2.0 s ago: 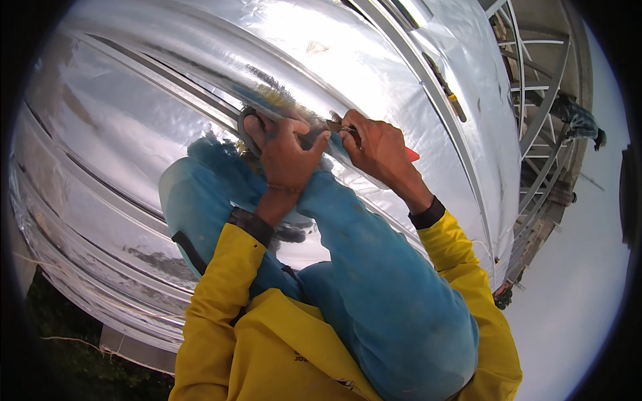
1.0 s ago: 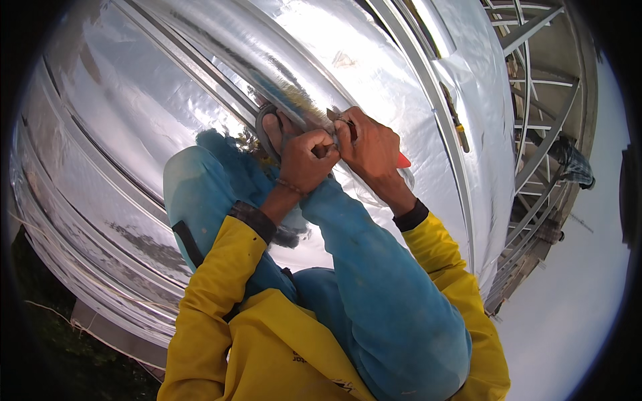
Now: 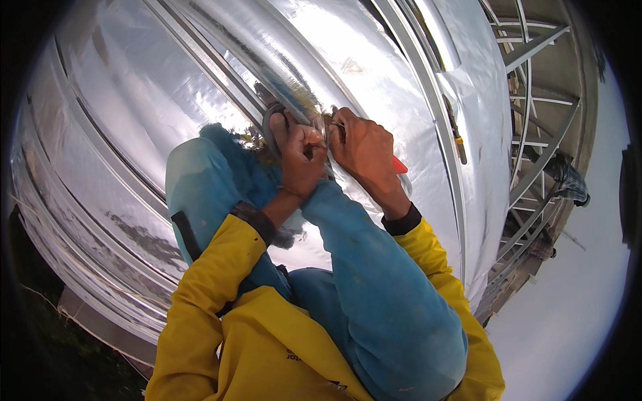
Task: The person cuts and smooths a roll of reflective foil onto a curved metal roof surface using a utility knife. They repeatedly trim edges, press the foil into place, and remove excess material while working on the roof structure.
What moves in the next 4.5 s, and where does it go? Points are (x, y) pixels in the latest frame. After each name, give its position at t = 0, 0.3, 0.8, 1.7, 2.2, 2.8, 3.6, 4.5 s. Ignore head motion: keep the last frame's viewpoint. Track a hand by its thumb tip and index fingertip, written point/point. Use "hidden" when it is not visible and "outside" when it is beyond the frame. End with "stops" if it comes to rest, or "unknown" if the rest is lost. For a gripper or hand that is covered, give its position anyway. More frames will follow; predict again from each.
red utility knife: (365, 142) (360, 124) (361, 103) (344, 125) (337, 83) (360, 94) (386, 68) (394, 74)
left hand: (321, 146)/(319, 139) (319, 146)/(321, 145) (327, 120)/(307, 125) (313, 121)/(308, 125) (310, 123)/(303, 124) (311, 98)/(296, 85) (320, 73)/(310, 61) (304, 59)/(296, 49)
right hand: (334, 127)/(342, 123) (335, 97)/(342, 100) (355, 97)/(356, 97) (328, 132)/(335, 130) (325, 81)/(331, 83) (341, 113)/(353, 96) (370, 60)/(374, 63) (379, 66)/(383, 70)

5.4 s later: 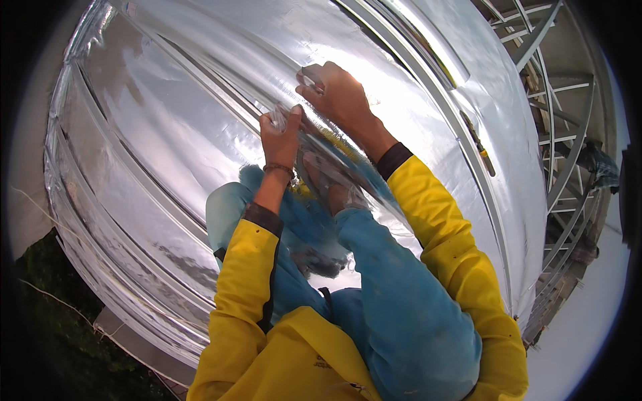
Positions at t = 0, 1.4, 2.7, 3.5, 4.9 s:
red utility knife: (319, 85) (331, 91) (298, 130) (291, 125) (309, 125)
left hand: (292, 106)/(284, 116) (269, 128)/(265, 129) (270, 130)/(275, 132) (272, 122)/(296, 118) (300, 123)/(303, 128)
right hand: (304, 90)/(311, 74) (305, 105)/(321, 80) (303, 140)/(299, 125) (299, 144)/(293, 131) (312, 114)/(308, 136)

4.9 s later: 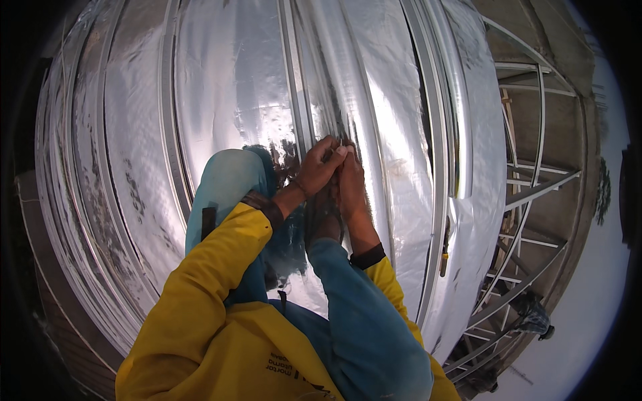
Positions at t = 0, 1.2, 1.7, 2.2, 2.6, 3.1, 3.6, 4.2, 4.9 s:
red utility knife: (343, 154) (338, 169) (333, 148) (347, 168) (340, 157) (343, 162) (347, 168) (339, 155) (340, 162)
left hand: (346, 150)/(341, 154) (319, 135)/(316, 136) (319, 137)/(316, 139) (319, 137)/(316, 139) (318, 137)/(315, 140) (325, 134)/(317, 124) (329, 122)/(325, 116) stops
right hand: (352, 149)/(336, 162) (337, 181)/(339, 163) (329, 158)/(337, 140) (343, 180)/(351, 154) (339, 169)/(345, 147) (341, 172)/(343, 156) (346, 182)/(351, 163) (338, 167)/(343, 150) (337, 171)/(342, 155)

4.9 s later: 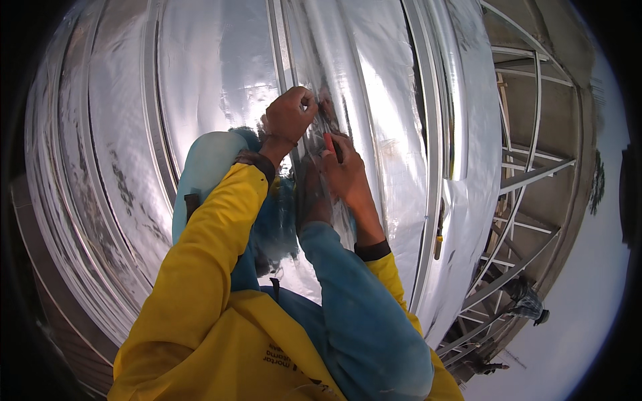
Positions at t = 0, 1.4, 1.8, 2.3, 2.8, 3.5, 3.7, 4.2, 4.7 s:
red utility knife: (330, 142) (341, 71) (329, 114) (317, 90) (323, 109) (321, 83) (315, 79) (310, 61) (315, 67)
left hand: (313, 103)/(310, 97) (307, 99)/(305, 98) (313, 91)/(306, 92) (310, 92)/(306, 93) (305, 93)/(304, 95) stops
right hand: (327, 151)/(332, 135) (333, 89)/(339, 66) (327, 125)/(331, 110) (316, 97)/(322, 81) (325, 114)/(327, 97) (320, 90)/(327, 74) (314, 90)/(320, 83) (308, 70)/(317, 58) (313, 78)/(322, 62)

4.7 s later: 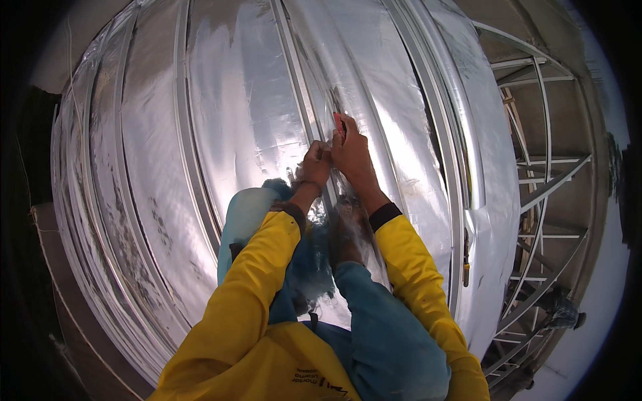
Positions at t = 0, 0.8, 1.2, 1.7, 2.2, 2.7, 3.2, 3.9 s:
red utility knife: (338, 123) (401, 175) (398, 178) (404, 196) (389, 169) (375, 134) (348, 97) (337, 57)
roll of reflective foil with label: (359, 146) (366, 144) (369, 150) (386, 201) (372, 171) (362, 143) (357, 143) (352, 119)
left hand: (330, 148)/(330, 151) (342, 136)/(349, 147) (350, 148)/(355, 154) (366, 170)/(359, 181) (331, 142)/(332, 148) (330, 134)/(323, 130) (322, 135)/(316, 135) (315, 126)/(313, 121)
right hand: (338, 134)/(343, 118) (384, 182)/(395, 179) (382, 187)/(391, 184) (383, 209)/(397, 208) (367, 188)/(390, 182) (356, 155)/(381, 145) (338, 118)/(364, 93) (322, 75)/(348, 57)

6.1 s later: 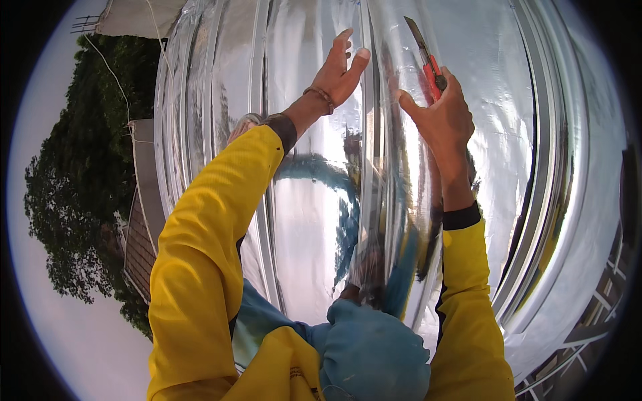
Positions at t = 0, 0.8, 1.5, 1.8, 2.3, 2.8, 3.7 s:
red utility knife: (432, 74) (427, 75) (447, 103) (445, 111) (480, 144) (504, 148) (506, 151)
roll of reflective foil with label: (406, 145) (419, 110) (411, 51) (411, 51) (421, 64) (446, 78) (438, 60)
left hand: (371, 53)/(349, 34) (392, 26)/outside outside outside outside outside outside
right hand: (403, 94)/(448, 72) (402, 95)/(447, 70) (427, 108)/(454, 84) (432, 106)/(455, 102) (467, 133)/(472, 161) (491, 136)/(504, 165) (494, 137)/(493, 170)

